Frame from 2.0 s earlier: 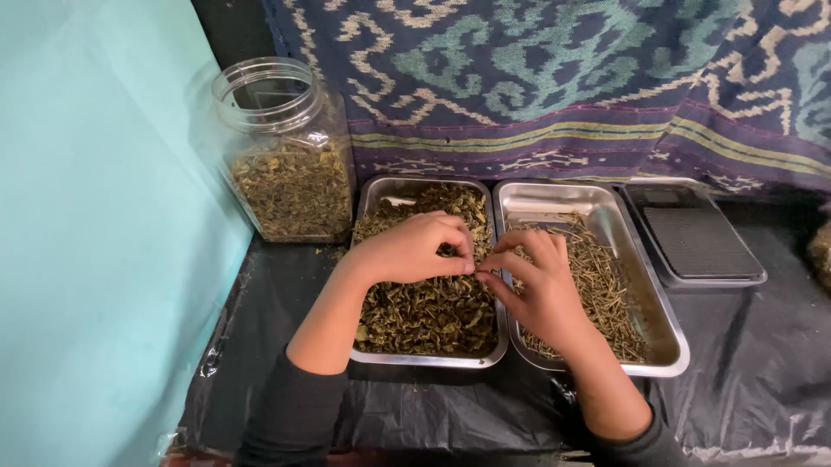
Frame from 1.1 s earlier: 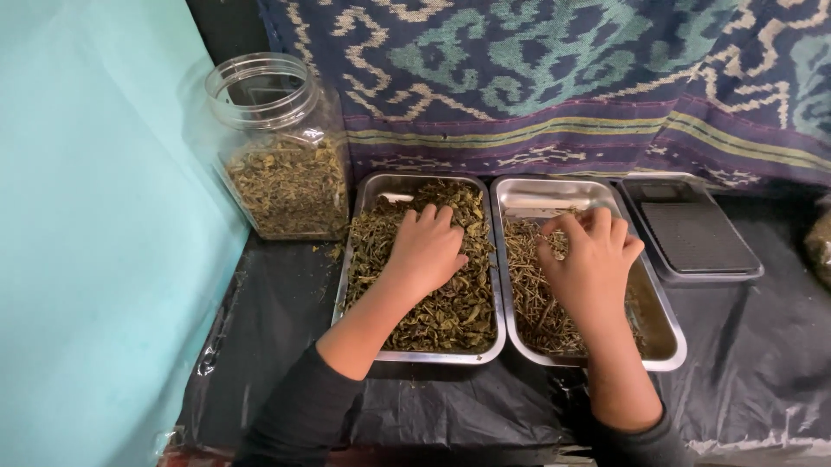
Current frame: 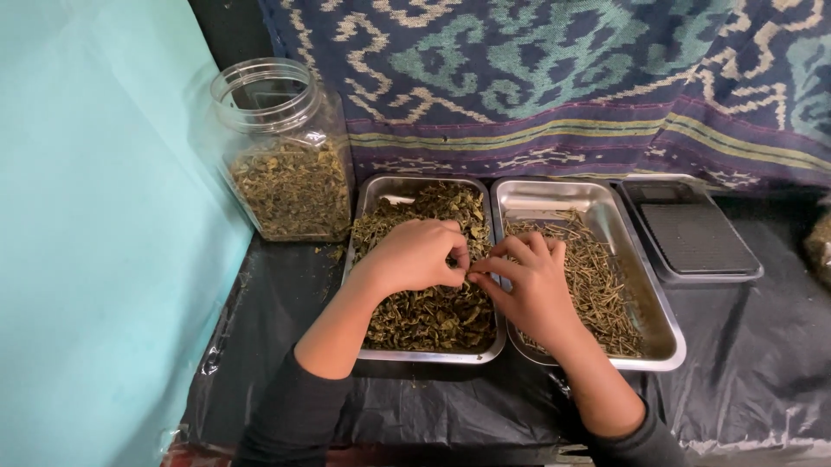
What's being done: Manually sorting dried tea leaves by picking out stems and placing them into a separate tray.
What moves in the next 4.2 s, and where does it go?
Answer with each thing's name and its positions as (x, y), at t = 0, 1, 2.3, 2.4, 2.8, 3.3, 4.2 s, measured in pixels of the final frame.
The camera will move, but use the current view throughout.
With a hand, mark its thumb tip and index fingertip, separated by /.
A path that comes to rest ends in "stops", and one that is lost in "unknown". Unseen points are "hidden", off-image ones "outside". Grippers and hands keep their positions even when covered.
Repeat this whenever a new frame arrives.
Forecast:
left hand: (464, 273)/(453, 278) (393, 266)/(396, 261) (391, 270)/(384, 268) (393, 268)/(386, 267) (409, 256)/(391, 267) (442, 273)/(423, 280) (378, 265)/(365, 271)
right hand: (475, 274)/(479, 272) (522, 250)/(540, 259) (511, 252)/(524, 260) (513, 253)/(525, 261) (511, 255)/(522, 261) (481, 272)/(480, 255) (465, 277)/(471, 273)

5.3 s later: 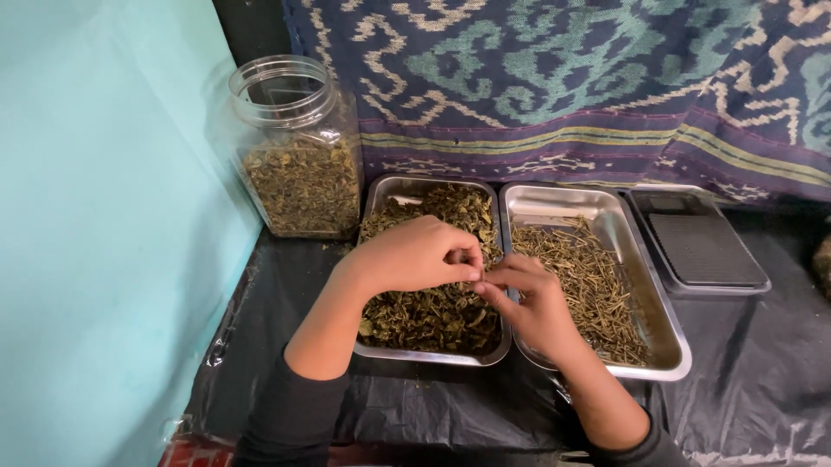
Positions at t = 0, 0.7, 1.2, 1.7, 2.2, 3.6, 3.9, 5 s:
left hand: (481, 274)/(473, 279) (381, 279)/(371, 279) (440, 269)/(425, 284) (396, 263)/(373, 278) (386, 275)/(382, 283) (382, 274)/(388, 275) (363, 307)/(375, 288) (431, 280)/(436, 277)
right hand: (473, 288)/(475, 285) (536, 260)/(551, 238) (477, 283)/(480, 266) (516, 259)/(537, 267) (525, 249)/(542, 256) (481, 282)/(480, 265) (485, 277)/(483, 263) (479, 278)/(476, 270)

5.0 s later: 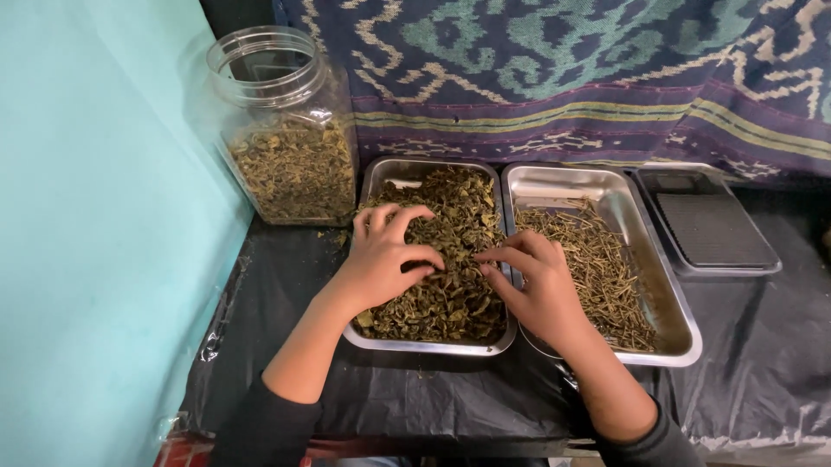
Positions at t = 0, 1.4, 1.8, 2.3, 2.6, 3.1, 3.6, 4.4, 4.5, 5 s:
thin dried tea stem: hidden (460, 289) (494, 266) (547, 236) hidden hidden hidden hidden hidden hidden
thin dried tea stem: hidden hidden hidden hidden hidden hidden hidden (432, 292) (434, 289) (462, 288)
left hand: (432, 268)/(436, 265) (450, 286)/(441, 282) (441, 261)/(433, 259) (407, 320)/(423, 316) (401, 295)/(414, 280) (398, 271)/(399, 277) (453, 279)/(450, 276) (428, 290)/(421, 294) (432, 287)/(423, 291) (460, 285)/(457, 284)
right hand: (482, 266)/(479, 257) (469, 283)/(474, 270) (496, 263)/(506, 265) (548, 239)/(571, 254) (549, 237)/(569, 249) (544, 236)/(558, 248) (464, 289)/(470, 275) (542, 237)/(568, 260) (536, 240)/(564, 263) (460, 295)/(467, 284)

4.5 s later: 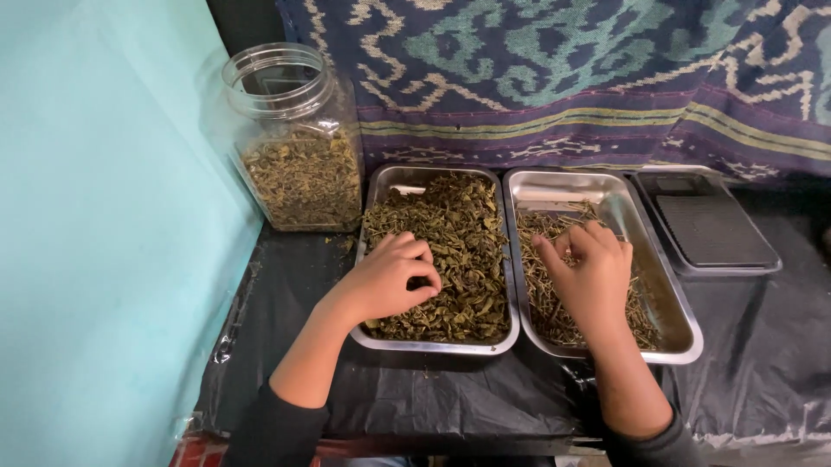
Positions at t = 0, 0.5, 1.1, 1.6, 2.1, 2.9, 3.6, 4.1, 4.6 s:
thin dried tea stem: (439, 291) (465, 289) hidden hidden hidden hidden hidden hidden hidden
thin dried tea stem: hidden hidden hidden hidden hidden hidden hidden (443, 308) (471, 297)
left hand: (436, 289)/(428, 292) (463, 286)/(460, 284) (447, 267)/(450, 269) (432, 274)/(437, 284) (421, 302)/(414, 308) (460, 297)/(438, 289) (406, 322)/(412, 333) (445, 309)/(434, 308) (471, 293)/(467, 290)
right hand: (537, 242)/(564, 264) (463, 296)/(471, 285) (538, 250)/(540, 248) (519, 268)/(515, 245) (477, 326)/(484, 310) (455, 311)/(466, 297) (546, 242)/(573, 251) (524, 253)/(539, 256) (470, 300)/(475, 291)

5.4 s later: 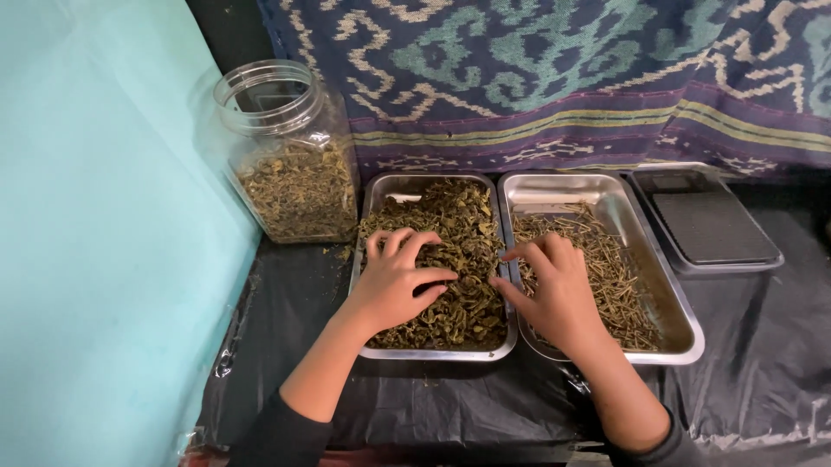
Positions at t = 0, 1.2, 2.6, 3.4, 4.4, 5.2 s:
thin dried tea stem: hidden (460, 296) (503, 264) (502, 264) (498, 269) hidden
left hand: (445, 285)/(450, 276) (456, 293)/(443, 289) (374, 243)/(394, 227) (417, 235)/(413, 238) (438, 256)/(440, 253) (439, 270)/(438, 262)
right hand: (498, 281)/(509, 258) (461, 307)/(470, 292) (505, 265)/(503, 264) (506, 265)/(503, 264) (498, 269)/(496, 269) (479, 291)/(486, 284)

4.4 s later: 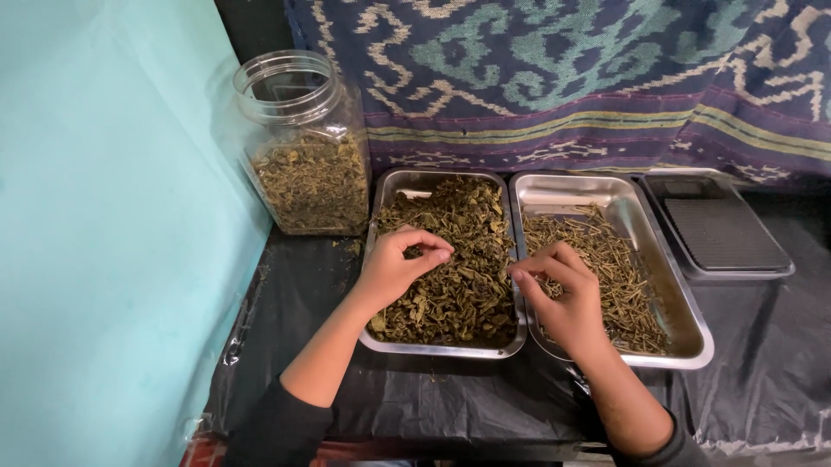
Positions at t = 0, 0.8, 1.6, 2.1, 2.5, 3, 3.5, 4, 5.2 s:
thin dried tea stem: hidden hidden (453, 269) (473, 295) (499, 281) (583, 243) hidden hidden hidden
left hand: (449, 254)/(451, 251) (449, 268)/(449, 260) (454, 263)/(443, 265) (474, 294)/(458, 288) (445, 273)/(439, 279) (369, 218)/(387, 215) (395, 246)/(393, 242) (435, 250)/(431, 253) (388, 237)/(395, 228)
right hand: (510, 269)/(508, 268) (490, 290)/(496, 283) (491, 285)/(490, 277) (479, 295)/(483, 292) (500, 282)/(499, 282) (581, 243)/(593, 248) (594, 243)/(598, 233) (528, 262)/(533, 252) (621, 235)/(646, 242)

